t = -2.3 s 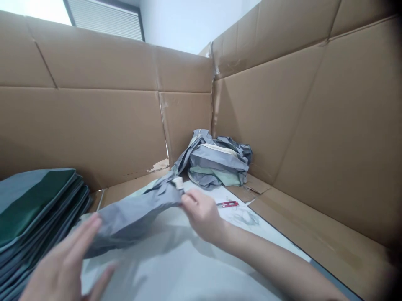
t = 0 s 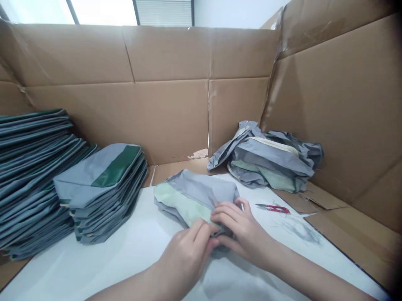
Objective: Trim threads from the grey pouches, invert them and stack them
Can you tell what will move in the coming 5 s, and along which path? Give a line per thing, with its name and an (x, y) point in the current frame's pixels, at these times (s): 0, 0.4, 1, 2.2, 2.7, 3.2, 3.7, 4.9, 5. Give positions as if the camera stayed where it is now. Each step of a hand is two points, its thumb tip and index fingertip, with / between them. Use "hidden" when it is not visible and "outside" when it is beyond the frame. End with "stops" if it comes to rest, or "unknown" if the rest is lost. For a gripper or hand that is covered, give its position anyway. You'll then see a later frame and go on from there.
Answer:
grey zippered pouch with pale green panel: (195, 203) (204, 207) (200, 204) (198, 221) (198, 214) (187, 200) (189, 181) (204, 208) (205, 206)
left hand: (204, 240)/(209, 234) (157, 216)/(166, 209) (156, 205)/(153, 216) (176, 231)/(166, 256) (186, 246)/(186, 244) (164, 193)/(160, 199) (169, 196)/(161, 216) (181, 158)/(176, 169) (181, 161)/(177, 173)
right hand: (219, 240)/(215, 229) (250, 216)/(243, 212) (246, 182)/(251, 181) (221, 208)/(234, 220) (228, 187)/(229, 204) (208, 195)/(217, 196) (213, 187)/(218, 191) (215, 170)/(216, 171) (216, 166)/(216, 170)

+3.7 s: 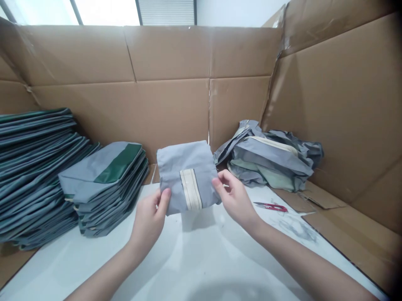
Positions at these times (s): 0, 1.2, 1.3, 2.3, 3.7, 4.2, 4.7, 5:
grey zippered pouch with pale green panel: (187, 177) (201, 203) (202, 201) (198, 195) (193, 165) (196, 193) (176, 197) (188, 222)
left hand: (168, 190)/(160, 209) (180, 155)/(175, 166) (180, 158)/(176, 169) (181, 204)/(179, 216) (166, 172)/(164, 184) (178, 149)/(171, 160) (164, 171)/(161, 183) (174, 185)/(168, 198)
right hand: (210, 182)/(216, 187) (213, 167)/(213, 167) (213, 163)/(214, 167) (217, 185)/(224, 199) (215, 178)/(221, 180) (206, 142)/(214, 147) (222, 189)/(229, 190) (206, 205)/(209, 209)

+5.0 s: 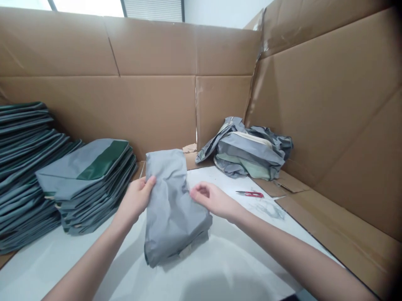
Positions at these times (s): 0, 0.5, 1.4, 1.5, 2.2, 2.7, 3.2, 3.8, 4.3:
grey zippered pouch with pale green panel: (173, 209) (181, 215) (188, 212) (189, 213) (187, 217) (183, 212) (184, 213) (180, 210) (181, 213)
red thread snips: (251, 194) (248, 194) (247, 193) (247, 193) (187, 178) (179, 176) (177, 173) (206, 168) (195, 178)
left hand: (160, 177)/(155, 190) (135, 187)/(132, 185) (176, 169)/(173, 176) (175, 169)/(171, 176) (177, 171)/(175, 178) (174, 170)/(176, 173) (168, 169)/(167, 172) (150, 183)/(160, 179) (174, 175)/(171, 182)
right hand: (190, 193)/(193, 197) (202, 191)/(196, 195) (248, 194)/(249, 197) (249, 193)/(250, 194) (189, 179)/(201, 182) (184, 178)/(194, 181) (176, 180)/(183, 181) (196, 172)/(205, 174) (189, 182)/(198, 183)

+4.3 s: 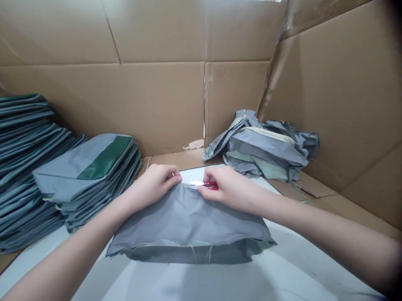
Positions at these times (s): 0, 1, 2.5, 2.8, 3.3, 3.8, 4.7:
grey zippered pouch with pale green panel: (192, 224) (189, 223) (178, 223) (178, 222) (182, 211) (190, 201) (201, 208)
red thread snips: (209, 185) (209, 182) (194, 184) (199, 180) (207, 171) (235, 233) (225, 224)
left hand: (182, 177)/(179, 185) (183, 183)/(182, 189) (178, 179)/(174, 183) (175, 178)/(172, 189) (163, 154)/(160, 168) (197, 221)/(199, 221) (188, 235)/(182, 251)
right hand: (201, 188)/(211, 188) (202, 187)/(211, 188) (187, 187)/(196, 188) (192, 181)/(200, 183) (204, 171)/(209, 177) (229, 237)/(235, 237) (217, 227)/(226, 232)

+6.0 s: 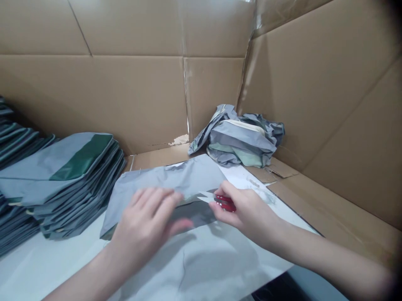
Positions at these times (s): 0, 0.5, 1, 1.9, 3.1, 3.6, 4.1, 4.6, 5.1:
grey zippered pouch with pale green panel: (173, 186) (177, 183) (171, 196) (171, 204) (173, 199) (184, 179) (154, 185) (173, 221) (179, 189)
red thread snips: (220, 201) (208, 199) (226, 193) (208, 154) (224, 159) (242, 168) (235, 186) (210, 175) (200, 207)
left hand: (191, 227)/(182, 208) (181, 197)/(182, 200) (155, 206)/(162, 196) (149, 176)/(145, 180) (139, 183)/(138, 173) (137, 184)/(133, 176) (122, 203)/(134, 198) (142, 259)/(156, 256) (163, 212)/(168, 212)
right hand: (211, 205)/(220, 205) (204, 204)/(211, 205) (216, 194)/(222, 194) (199, 160)/(207, 154) (212, 166)/(221, 163) (226, 164)/(237, 174) (211, 188)/(230, 186) (186, 180)/(204, 177) (192, 210)/(198, 215)

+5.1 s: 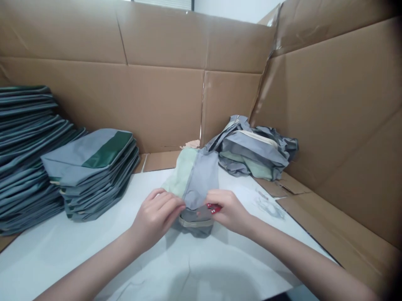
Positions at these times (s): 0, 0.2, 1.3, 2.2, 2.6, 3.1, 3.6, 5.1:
grey zippered pouch with pale green panel: (195, 188) (194, 189) (193, 185) (191, 184) (191, 188) (193, 209) (201, 218) (204, 223)
red thread snips: (213, 207) (209, 206) (197, 216) (193, 217) (230, 162) (216, 162) (202, 162) (197, 165)
left hand: (179, 206)/(184, 207) (176, 202)/(177, 208) (174, 212)/(180, 213) (167, 211)/(176, 214) (166, 193)/(166, 205) (192, 155)/(188, 155) (179, 163)/(179, 164) (180, 169)/(180, 168)
right hand: (205, 209)/(210, 214) (204, 208)/(215, 210) (192, 220)/(205, 221) (184, 220)/(197, 222) (217, 160)/(230, 173) (204, 155)/(210, 164) (195, 161)/(205, 172) (191, 165)/(205, 175)

